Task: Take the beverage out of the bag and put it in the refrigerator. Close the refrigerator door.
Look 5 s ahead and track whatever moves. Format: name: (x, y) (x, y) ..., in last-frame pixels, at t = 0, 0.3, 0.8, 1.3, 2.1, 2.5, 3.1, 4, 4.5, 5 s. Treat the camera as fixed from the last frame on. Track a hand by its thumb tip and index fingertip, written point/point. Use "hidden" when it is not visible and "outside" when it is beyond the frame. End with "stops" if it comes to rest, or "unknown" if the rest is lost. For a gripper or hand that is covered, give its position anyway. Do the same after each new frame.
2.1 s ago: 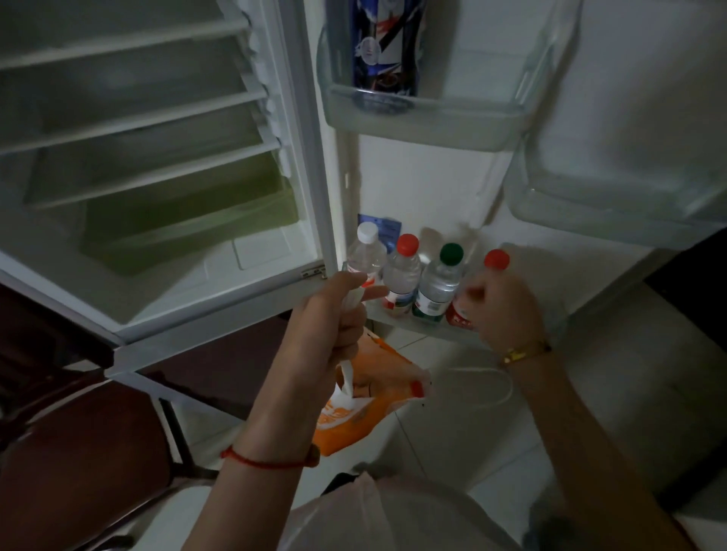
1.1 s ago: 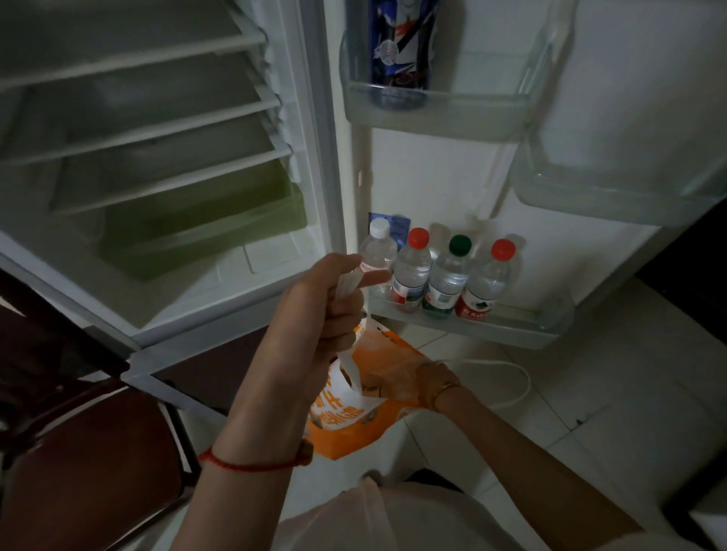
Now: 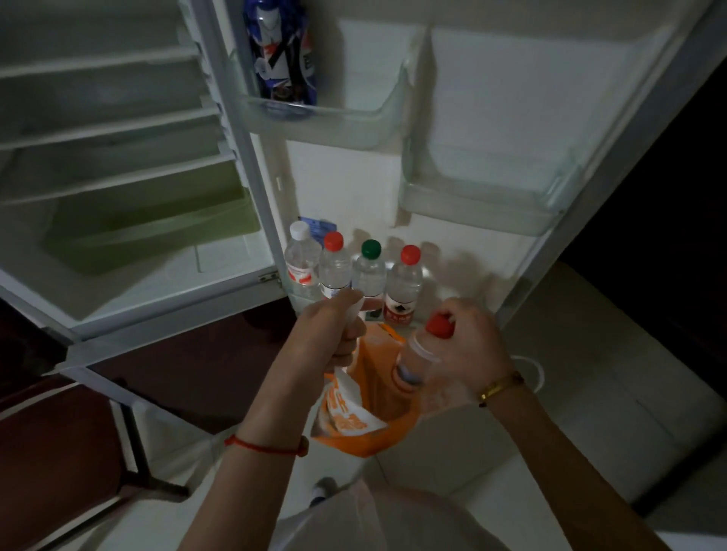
water bottle with red cap and blue label: (420, 354) (453, 317) (449, 298) (440, 299) (441, 311) stops
orange and white tote bag: (369, 398) (358, 400) (356, 408) (353, 403) (296, 406) (236, 421) (85, 454) (61, 409) (43, 409) (43, 409)
left hand: (358, 294)/(379, 311) (382, 308)/(399, 326) (363, 326)/(378, 328) (344, 333)/(363, 332) (225, 358)/(243, 347) (66, 369)/(88, 382) outside outside outside outside
right hand: (420, 336)/(435, 330) (463, 291)/(477, 278) (458, 275)/(465, 263) (439, 271)/(449, 250) (340, 324)/(342, 325) (227, 332)/(227, 336) (25, 364)/(31, 365) (5, 351)/(6, 349) (49, 333)/(53, 325) (154, 328)/(154, 313)

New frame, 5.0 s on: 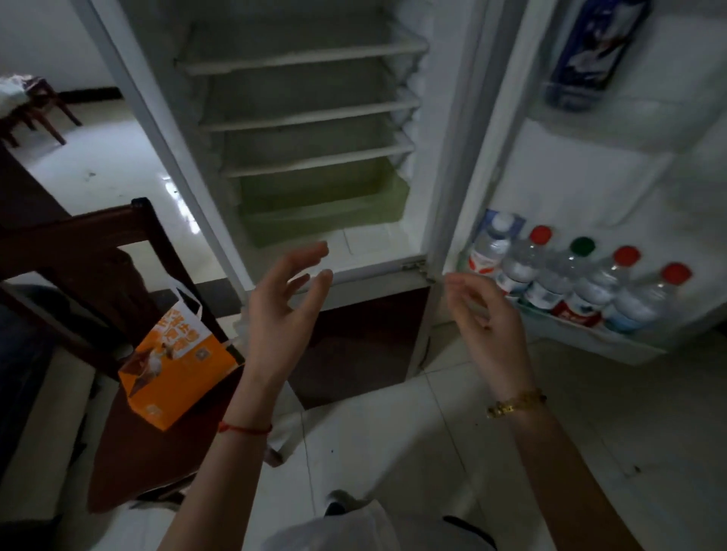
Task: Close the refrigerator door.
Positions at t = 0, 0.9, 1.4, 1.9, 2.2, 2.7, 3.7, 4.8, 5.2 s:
dark red upper refrigerator door: (625, 170) (625, 170) (625, 170) (651, 125) (650, 134) (698, 178) (543, 236) (361, 167) (332, 116)
left hand: (325, 270)/(326, 250) outside outside outside outside outside outside/(713, 467) (136, 311)/(96, 255) (99, 227)/(67, 176)
right hand: (451, 293)/(444, 279) outside outside outside outside outside outside (192, 341)/(181, 267) (157, 252)/(137, 197)

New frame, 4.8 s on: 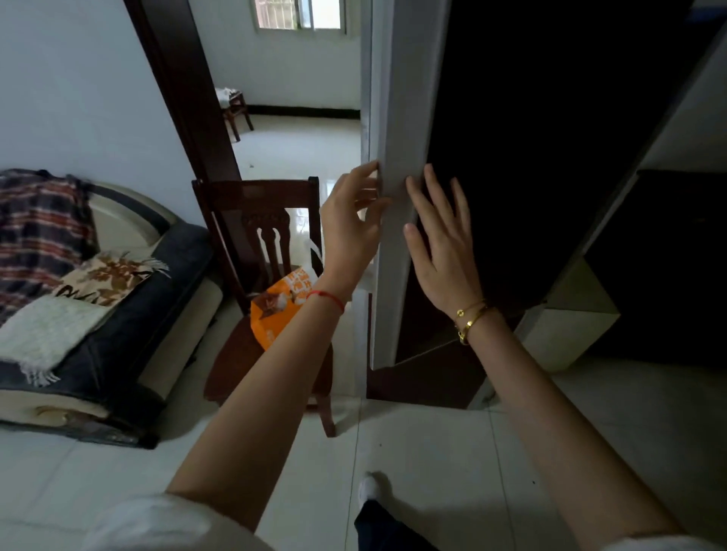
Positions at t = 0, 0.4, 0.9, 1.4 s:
dark red upper refrigerator door: (511, 170) (490, 129) (474, 115) (464, 113)
left hand: (380, 201)/(375, 165) (348, 163)/(346, 131) (348, 133)/(338, 105) (329, 109)/(318, 81)
right hand: (410, 222)/(417, 180) (377, 185)/(379, 149) (366, 134)/(374, 95) (363, 126)/(371, 88)

